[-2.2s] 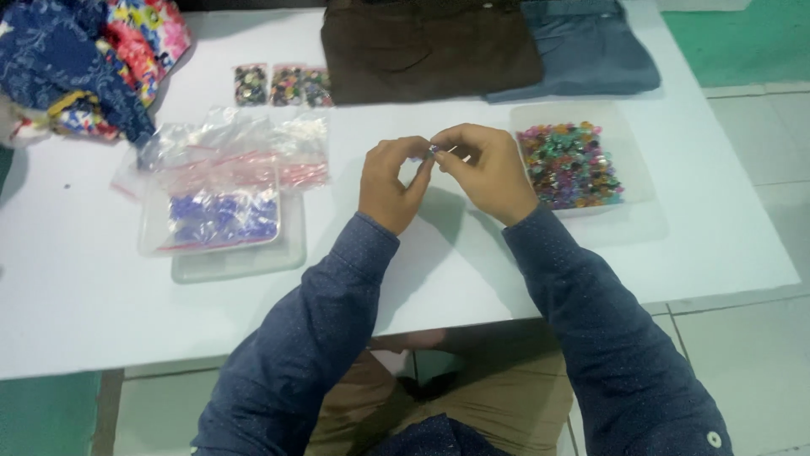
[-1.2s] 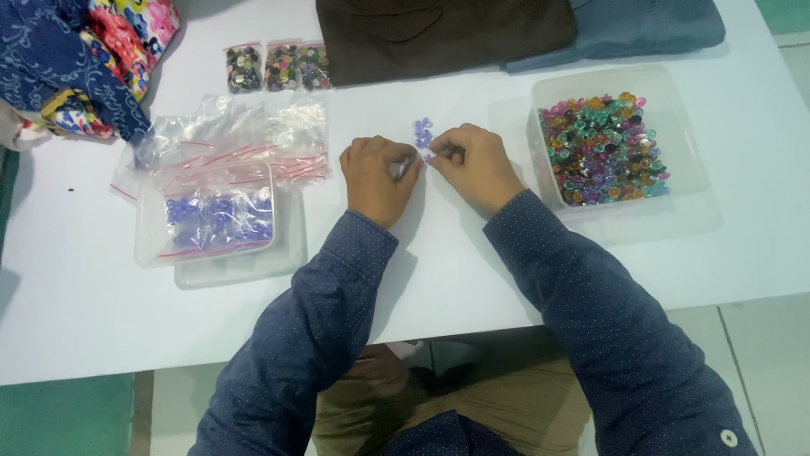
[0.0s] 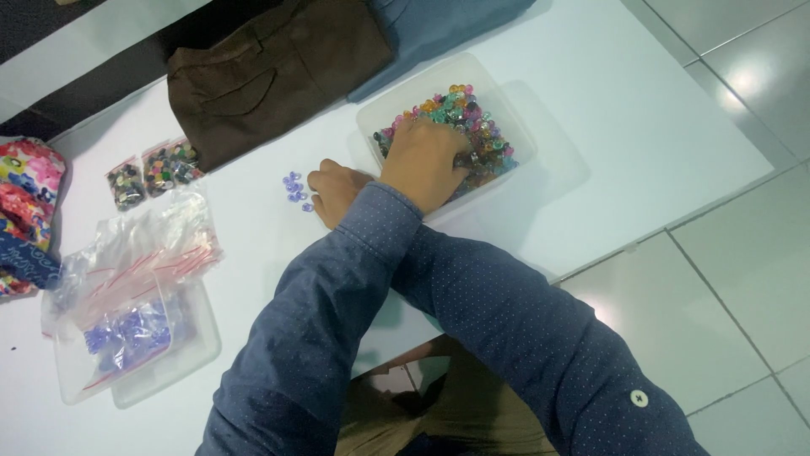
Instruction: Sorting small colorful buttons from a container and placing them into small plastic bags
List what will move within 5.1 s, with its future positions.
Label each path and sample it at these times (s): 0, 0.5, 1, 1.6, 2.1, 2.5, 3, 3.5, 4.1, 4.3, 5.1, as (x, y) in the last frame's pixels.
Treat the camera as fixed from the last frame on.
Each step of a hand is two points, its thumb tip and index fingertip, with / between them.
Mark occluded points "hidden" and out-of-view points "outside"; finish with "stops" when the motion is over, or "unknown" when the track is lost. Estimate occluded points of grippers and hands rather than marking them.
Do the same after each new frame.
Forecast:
left hand: (460, 169)/(461, 158) (408, 140)/(412, 123) (266, 214)/(263, 198) (273, 223)/(272, 201) (276, 216)/(277, 205) (261, 214)/(264, 212) (361, 180)/(365, 160) (424, 137)/(427, 135) (415, 131)/(427, 118) (415, 132)/(428, 113) (250, 198)/(251, 183)
right hand: (318, 195)/(315, 193) (316, 194)/(315, 186) (295, 202)/(289, 195) (281, 213)/(276, 207) (280, 217)/(262, 197) (260, 209)/(249, 207) (386, 140)/(381, 122) (468, 157)/(463, 140) (449, 120)/(440, 109) (443, 123)/(436, 112) (283, 199)/(274, 190)

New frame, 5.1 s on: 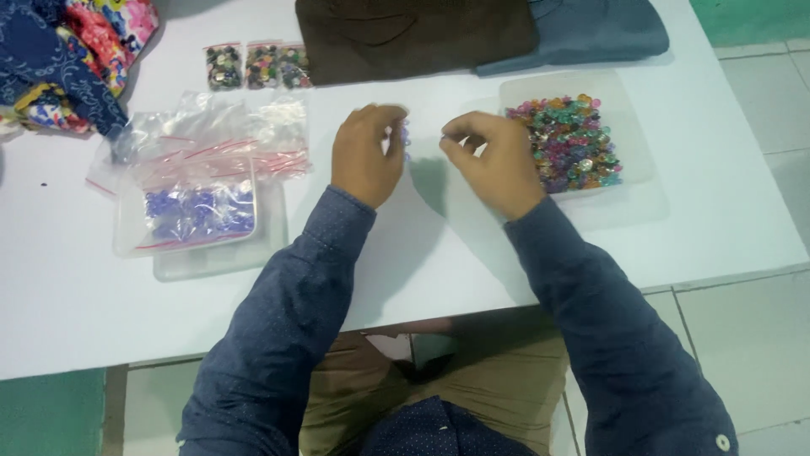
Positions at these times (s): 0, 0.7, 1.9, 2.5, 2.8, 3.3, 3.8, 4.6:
small clear zip bag with red seal: hidden hidden hidden hidden (177, 119) (210, 58) (357, 68) (335, 78)
left hand: (396, 130)/(405, 116) (388, 158)/(387, 148) (380, 139)/(378, 118) (169, 132)/(168, 122) (194, 138)/(174, 121) (227, 70)/(228, 66) (355, 89)/(357, 83) (357, 100)/(358, 97)
right hand: (446, 142)/(442, 130) (401, 155)/(400, 141) (407, 131)/(400, 117) (247, 139)/(249, 132) (188, 137)/(178, 125) (246, 107)/(238, 87) (358, 106)/(356, 89) (359, 110)/(354, 80)

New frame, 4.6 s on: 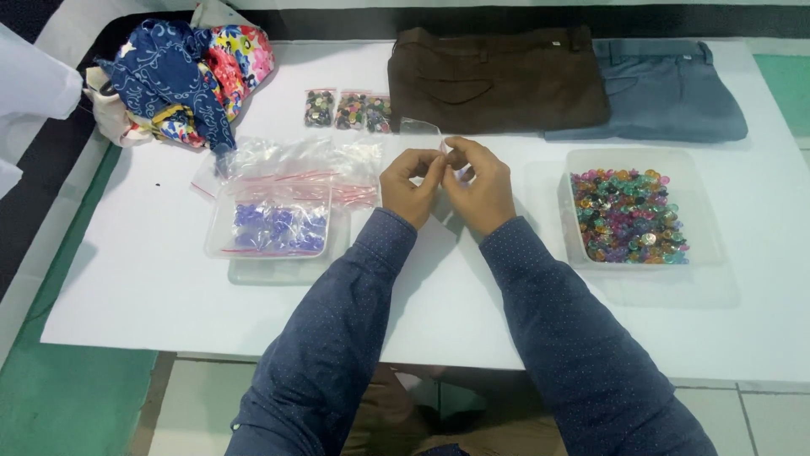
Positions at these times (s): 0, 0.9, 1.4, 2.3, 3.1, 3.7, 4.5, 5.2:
small clear zip bag with red seal: (428, 137) (434, 161) (439, 166) (438, 160) (447, 165) (450, 174) (439, 158) (441, 161)
left hand: (443, 157)/(444, 155) (435, 153)/(436, 168) (439, 165)/(438, 176) (441, 170)/(443, 162) (455, 180)/(451, 142) (459, 179)/(451, 146) (454, 169)/(439, 141) (458, 173)/(440, 143)
right hand: (444, 166)/(445, 140) (445, 167)/(441, 149) (448, 168)/(443, 164) (451, 175)/(450, 147) (456, 163)/(448, 164) (455, 162)/(453, 162) (468, 178)/(458, 175) (481, 146)/(476, 138)

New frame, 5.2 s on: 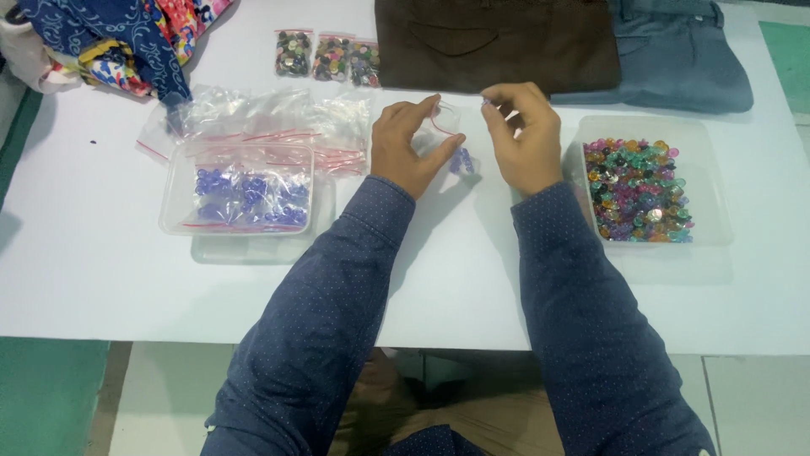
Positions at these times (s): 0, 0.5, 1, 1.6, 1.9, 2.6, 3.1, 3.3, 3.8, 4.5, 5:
small clear zip bag with red seal: (440, 123) (436, 118) (443, 123) (443, 125) (447, 128) (436, 117) (443, 124) (454, 126) (420, 118) (448, 129) (447, 134)
cluster of translucent blue buttons: (462, 162) (462, 162) (462, 162) (462, 162) (462, 162) (459, 162) (479, 104) (458, 125) (408, 142) (426, 143) (440, 143)
left hand: (459, 137)/(441, 101) (457, 132)/(436, 97) (460, 136)/(441, 101) (461, 136)/(441, 103) (463, 140)/(450, 110) (454, 129)/(433, 97) (459, 136)/(437, 99) (467, 143)/(450, 103) (447, 123)/(420, 89) (466, 146)/(449, 102) (467, 143)/(453, 102)
right hand: (489, 106)/(484, 97) (487, 102)/(476, 95) (463, 152)/(454, 146) (479, 104)/(476, 97) (462, 117)/(457, 106) (471, 168)/(460, 156) (485, 108)/(480, 100) (465, 112)/(464, 94) (449, 170)/(448, 151) (460, 114)/(461, 108) (444, 158)/(429, 129)

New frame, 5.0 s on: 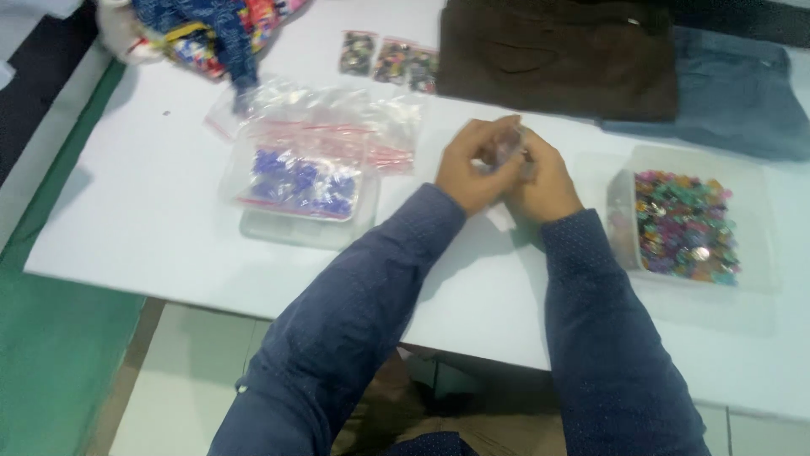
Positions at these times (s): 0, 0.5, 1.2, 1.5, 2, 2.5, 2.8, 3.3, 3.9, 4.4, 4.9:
small clear zip bag with red seal: (505, 147) (500, 147) (514, 150) (518, 144) (494, 150) (451, 232) (409, 290) (340, 236) (285, 184) (284, 188) hidden
cluster of translucent blue buttons: (499, 155) (504, 171) (513, 173) (516, 172) (493, 175) (469, 252) (424, 305) (335, 225) (276, 174) (273, 179) hidden
left hand: (524, 158)/(517, 116) (485, 146)/(485, 134) (509, 167)/(505, 136) (507, 169)/(503, 137) (281, 193)/(281, 187) (361, 261)/(342, 217) (381, 288)/(383, 266) (309, 266)/(316, 252) (285, 207)/(288, 210) (297, 215)/(292, 203) (444, 267)/(443, 226)
right hand: (499, 170)/(488, 140) (509, 157)/(520, 146) (519, 150)/(514, 144) (521, 143)/(517, 141) (504, 143)/(501, 143) (453, 214)/(445, 211) (409, 290)/(399, 271) (355, 226)/(351, 198) (294, 157)/(278, 151) (306, 166)/(301, 162) (453, 219)/(451, 204)

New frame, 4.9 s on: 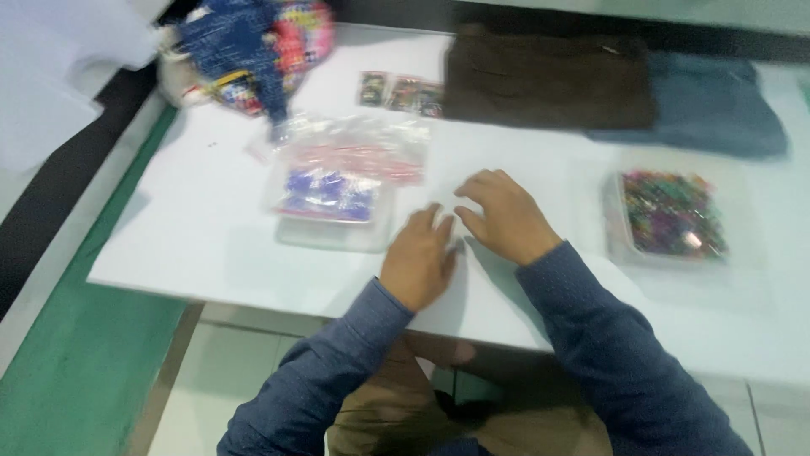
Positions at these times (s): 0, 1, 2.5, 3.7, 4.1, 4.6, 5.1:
left hand: (453, 252)/(451, 216) (687, 200)/(708, 177) (628, 187)/(651, 152) (644, 180)/(663, 160) (648, 182)/(662, 169) (623, 178)/(623, 178) (626, 185)/(634, 177)
right hand: (459, 207)/(457, 196) (742, 222)/(727, 202) (684, 211)/(678, 203) (693, 166)/(677, 174) (703, 178)/(696, 179) (713, 175)/(704, 171) (699, 194)/(681, 181)

